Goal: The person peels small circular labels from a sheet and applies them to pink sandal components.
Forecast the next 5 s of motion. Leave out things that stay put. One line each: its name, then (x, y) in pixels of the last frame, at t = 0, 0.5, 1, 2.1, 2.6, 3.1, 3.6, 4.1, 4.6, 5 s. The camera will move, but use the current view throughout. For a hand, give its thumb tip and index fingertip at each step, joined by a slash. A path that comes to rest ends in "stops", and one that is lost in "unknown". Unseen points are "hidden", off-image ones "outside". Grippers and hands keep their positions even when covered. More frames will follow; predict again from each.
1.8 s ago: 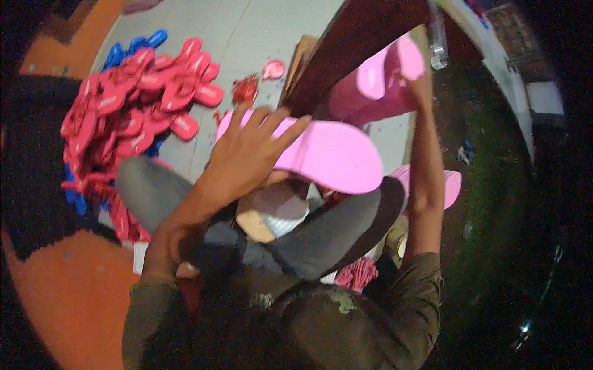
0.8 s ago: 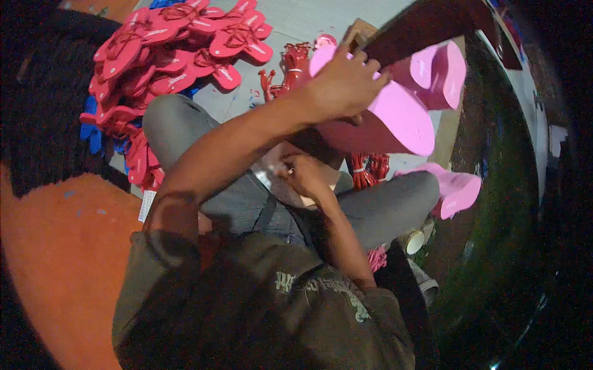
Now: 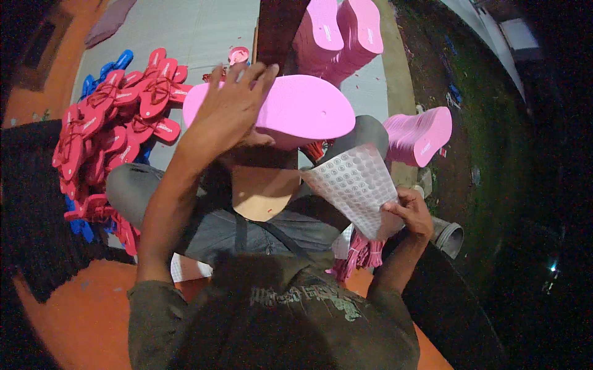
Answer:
stack of pink sandal soles: (271, 111) (277, 109) (274, 105) (261, 112) (261, 113) (257, 116) (256, 109) (246, 113) (251, 112) (262, 109)
white sheet of round labels: (357, 190) (317, 204) (326, 202) stops
left hand: (266, 126)/(274, 66) (260, 167)/(239, 108) (256, 125)/(274, 71) (201, 136)/(200, 112) (198, 142)/(199, 109) (198, 146)/(197, 117) (198, 138)/(197, 110) (191, 144)/(190, 116) (187, 157)/(163, 64) (222, 137)/(245, 74)
right hand: (386, 208)/(383, 201) (344, 213)/(348, 206) (337, 149)/(353, 118) (316, 137)/(319, 104) (308, 133)/(318, 98) (307, 139)/(316, 101) (313, 139)/(318, 102) (309, 138)/(317, 99) (298, 141)/(313, 98) (297, 138)/(307, 99)

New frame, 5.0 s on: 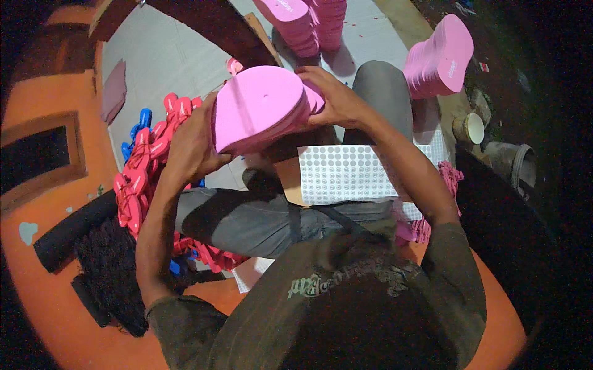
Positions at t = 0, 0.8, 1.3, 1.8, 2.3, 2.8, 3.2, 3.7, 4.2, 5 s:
stack of pink sandal soles: (252, 113) (246, 114) (254, 112) (251, 110) (243, 114) (238, 119) (229, 126) (235, 125) stops
white sheet of round labels: (348, 174) (348, 174) (348, 174) (348, 174) (348, 174) (348, 174) (348, 174) (348, 174) (348, 174) (385, 162)
left hand: (233, 153)/(219, 93) (220, 159)/(200, 103) (223, 159)/(209, 102) (223, 154)/(205, 99) (222, 156)/(191, 110) (210, 172)/(177, 121) (193, 192)/(157, 146) (193, 199)/(158, 147) (301, 219)/(282, 195) (356, 163)/(355, 153)
right hand: (307, 120)/(296, 77) (304, 121)/(294, 75) (308, 116)/(296, 74) (297, 113)/(287, 76) (295, 119)/(283, 76) (295, 119)/(285, 76) (294, 121)/(284, 78) (313, 111)/(305, 63) (385, 171)/(382, 148) (422, 179)/(421, 174)

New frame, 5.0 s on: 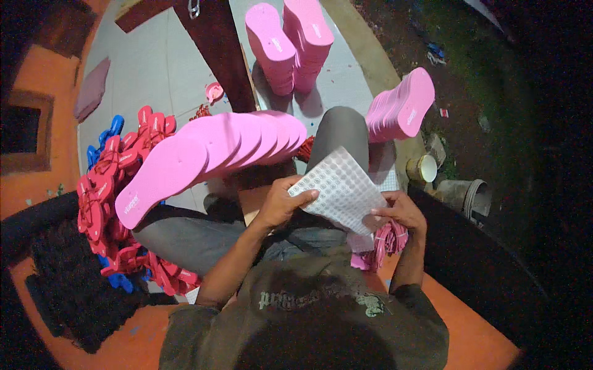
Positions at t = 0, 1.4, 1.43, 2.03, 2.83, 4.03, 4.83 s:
white sheet of round labels: (343, 192) (344, 136) (344, 135) (333, 116) (334, 119) (378, 197) (344, 181)
left hand: (317, 193)/(316, 185) (360, 191)/(355, 168) (359, 189)/(354, 166) (353, 165)/(349, 151) (366, 179)/(364, 165) (351, 170)/(349, 157) (331, 174)/(330, 167)
right hand: (374, 210)/(373, 207) (383, 172)/(379, 169) (383, 172)/(381, 168) (382, 194)/(395, 184) (380, 188)/(386, 182) (393, 217)/(410, 182) (340, 173)/(359, 154)

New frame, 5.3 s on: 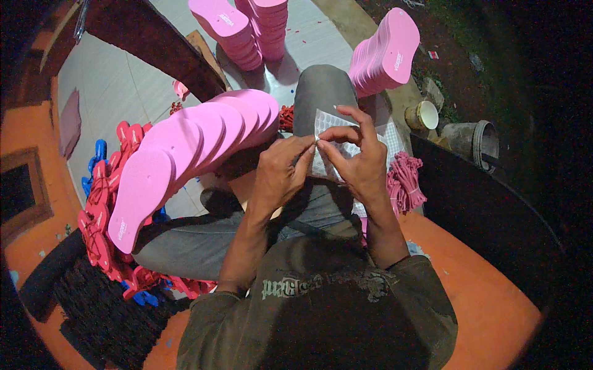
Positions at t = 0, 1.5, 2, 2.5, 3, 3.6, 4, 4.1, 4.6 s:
white sheet of round labels: (334, 150) (324, 151) (323, 154) (324, 156) (325, 159) (330, 161) (334, 189) (333, 193) hidden
small round white label: hidden hidden hidden hidden hidden (345, 131) (283, 100) (284, 101) hidden
left hand: (309, 149)/(312, 139) (312, 143)/(311, 138) (312, 148)/(310, 141) (311, 145)/(308, 140) (314, 145)/(311, 139) (308, 145)/(306, 142) (329, 180)/(323, 177) stops
right hand: (324, 144)/(341, 110) (322, 143)/(350, 106) (322, 143)/(347, 104) (320, 144)/(340, 106) (326, 144)/(339, 109) (332, 139)/(357, 99) (283, 98)/(306, 68) stops

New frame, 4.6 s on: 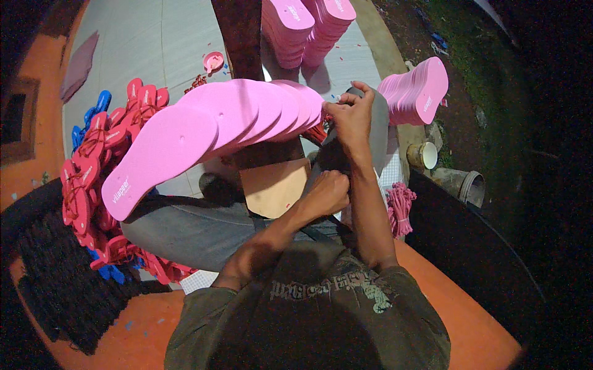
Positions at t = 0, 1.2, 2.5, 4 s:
left hand: (341, 194)/(335, 190) (347, 191)/(347, 184) (344, 199)/(347, 183) (352, 159)/(350, 144)
right hand: (326, 104)/(354, 86) (315, 102)/(339, 87) (308, 101)/(308, 106) (375, 145)/(375, 146)

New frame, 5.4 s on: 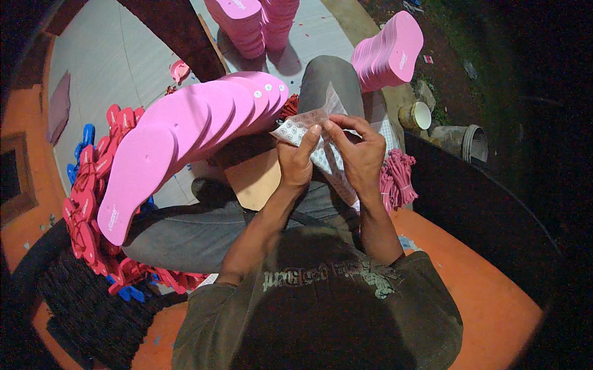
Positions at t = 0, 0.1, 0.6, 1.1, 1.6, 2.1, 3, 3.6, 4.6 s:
white sheet of round labels: (324, 146) (325, 147) (324, 148) (321, 147) (319, 134) (320, 139) (319, 131) (328, 136) (354, 137)
left hand: (318, 130)/(310, 114) (319, 130)/(311, 114) (316, 132)/(312, 117) (315, 129)/(308, 116) (317, 124)/(313, 111) (316, 125)/(315, 114) (311, 122)/(306, 109) (321, 125)/(310, 109) (334, 136)/(325, 129)
right hand: (330, 125)/(333, 120) (330, 124)/(333, 119) (328, 126)/(331, 118) (326, 124)/(329, 120) (329, 124)/(341, 116) (329, 124)/(346, 112) (332, 126)/(359, 111) (342, 126)/(378, 105) (245, 93)/(272, 57)

